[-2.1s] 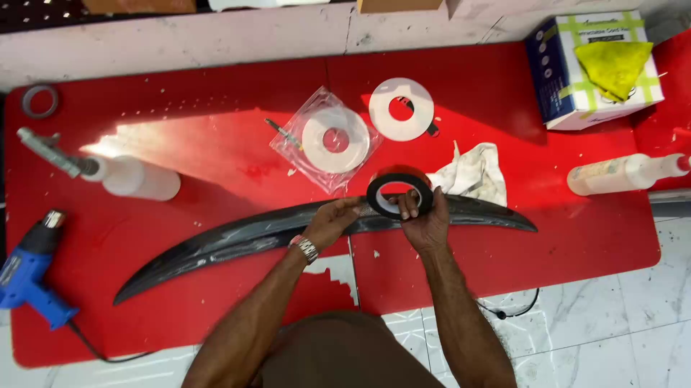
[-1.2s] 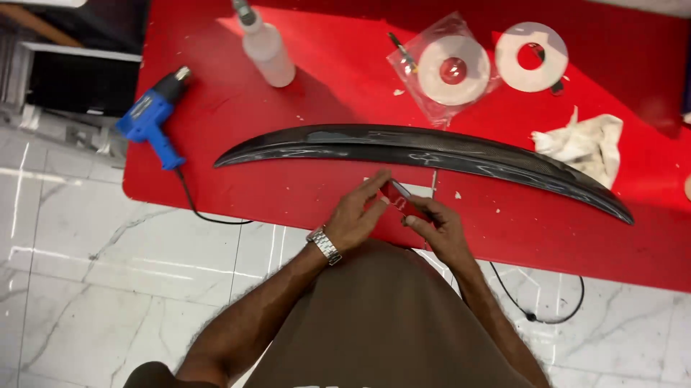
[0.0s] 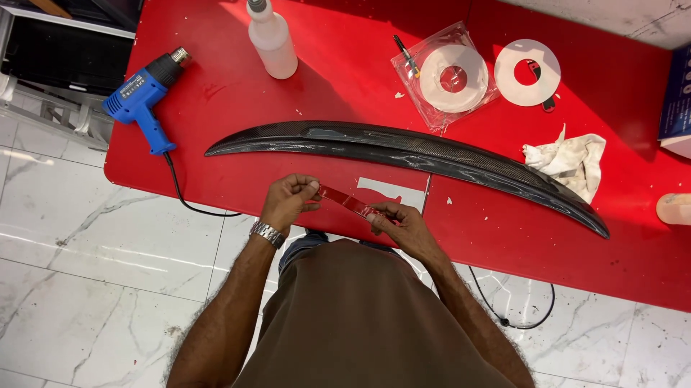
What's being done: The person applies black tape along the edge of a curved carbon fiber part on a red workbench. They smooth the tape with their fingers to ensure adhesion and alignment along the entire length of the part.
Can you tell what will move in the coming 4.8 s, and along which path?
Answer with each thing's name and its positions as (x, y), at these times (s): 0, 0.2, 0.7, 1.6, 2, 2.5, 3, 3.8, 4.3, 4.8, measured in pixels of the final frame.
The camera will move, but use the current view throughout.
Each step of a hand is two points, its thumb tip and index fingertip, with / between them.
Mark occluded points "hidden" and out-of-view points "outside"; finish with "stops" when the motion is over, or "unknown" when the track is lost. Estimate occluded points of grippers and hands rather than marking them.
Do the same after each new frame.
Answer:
black tape roll with red liner: (383, 220) (387, 222) (381, 222) (344, 198) (328, 169) (327, 157) (327, 160) (341, 176) (334, 162) (331, 157)
left hand: (316, 185)/(317, 183) (306, 186)/(306, 184) (239, 184)/(241, 182) (221, 175)/(221, 173) (214, 161)/(213, 158) (217, 150)/(215, 146) (218, 156)/(212, 152) (232, 171)/(228, 168) (222, 155)/(218, 153) (222, 152)/(220, 150)
right hand: (372, 218)/(368, 209) (372, 221)/(371, 214) (378, 231)/(381, 224) (331, 207)/(341, 197) (317, 177)/(329, 167) (313, 162)/(325, 156) (314, 166)/(326, 160) (330, 185)/(340, 178) (323, 169)/(333, 162) (320, 163)/(331, 157)

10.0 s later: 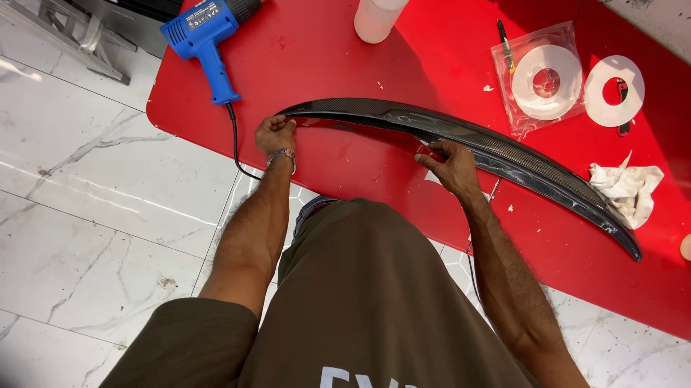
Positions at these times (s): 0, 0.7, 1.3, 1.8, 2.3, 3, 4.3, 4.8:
black tape roll with red liner: (432, 151) (434, 154) (432, 147) (430, 133) (428, 133) (430, 131) stops
curved carbon fiber spoiler: (476, 144) (476, 139) (473, 135) (466, 129) stops
left hand: (292, 122)/(285, 118) (304, 127)/(299, 125) (289, 108)/(284, 105) (288, 104)/(278, 105) stops
right hand: (419, 157)/(427, 149) (421, 158)/(429, 150) (419, 152)/(427, 144) (417, 139)/(427, 132) (416, 139)/(426, 131) (416, 136)/(427, 128) stops

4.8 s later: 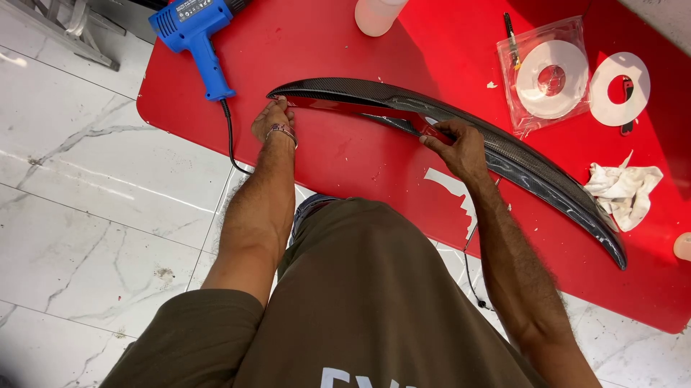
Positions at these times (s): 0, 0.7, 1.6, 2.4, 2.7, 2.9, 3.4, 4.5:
black tape roll with red liner: (436, 131) (438, 131) (440, 130) (439, 130) (434, 149) (435, 149) (437, 135) (438, 132)
left hand: (284, 98)/(276, 103) (284, 97)/(275, 103) (293, 99)/(289, 80) (289, 95)/(289, 84) (289, 95)/(288, 83) (291, 95)/(289, 83) (295, 98)/(287, 84) (356, 113)/(356, 119)
right hand: (421, 136)/(432, 126) (423, 137)/(433, 126) (424, 135)/(435, 126) (424, 135)/(435, 125) (417, 153)/(428, 143) (419, 152)/(430, 143) (422, 140)/(433, 131) (423, 135)/(433, 128)

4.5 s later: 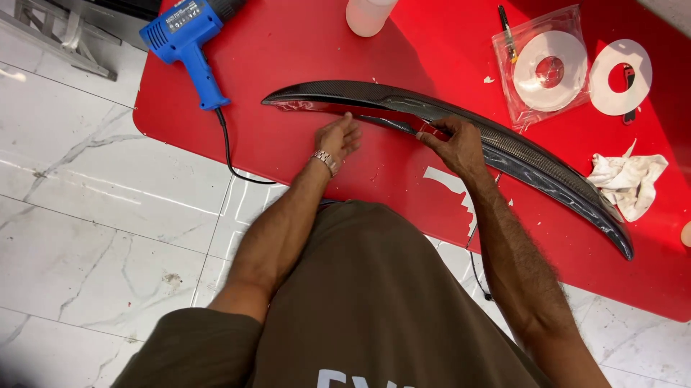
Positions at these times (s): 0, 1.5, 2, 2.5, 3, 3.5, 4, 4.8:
black tape roll with red liner: (434, 130) (436, 136) (434, 137) (434, 136) (434, 135) (433, 139) (433, 140) (417, 152)
left hand: (351, 114)/(352, 119) (326, 99)/(335, 115) (324, 99)/(335, 113) (343, 101)/(350, 113) (331, 98)/(347, 112) (327, 102)/(343, 115) (330, 103)/(342, 116) (356, 109)/(348, 115)
right hand: (419, 134)/(429, 126) (421, 137)/(431, 128) (422, 139)/(430, 131) (420, 139)/(429, 130) (422, 137)/(430, 129) (422, 139)/(429, 131) (421, 142)/(429, 134) (398, 172)/(413, 161)

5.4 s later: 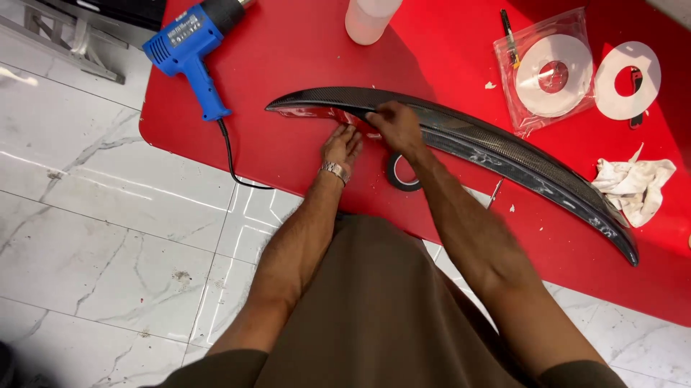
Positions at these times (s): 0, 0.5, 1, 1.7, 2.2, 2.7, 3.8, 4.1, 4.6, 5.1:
curved carbon fiber spoiler: (472, 137) (479, 141) (459, 133) (459, 126) (456, 126) (453, 125) (451, 124) (456, 125) (463, 127) (466, 128)
left hand: (353, 128)/(346, 126) (329, 145)/(313, 129) (320, 110)/(328, 91) (325, 113)/(326, 92) stops
right hand: (366, 115)/(375, 110) (334, 113)/(344, 115) (329, 118)/(341, 116) (337, 115)/(337, 119) (340, 113)/(343, 118) stops

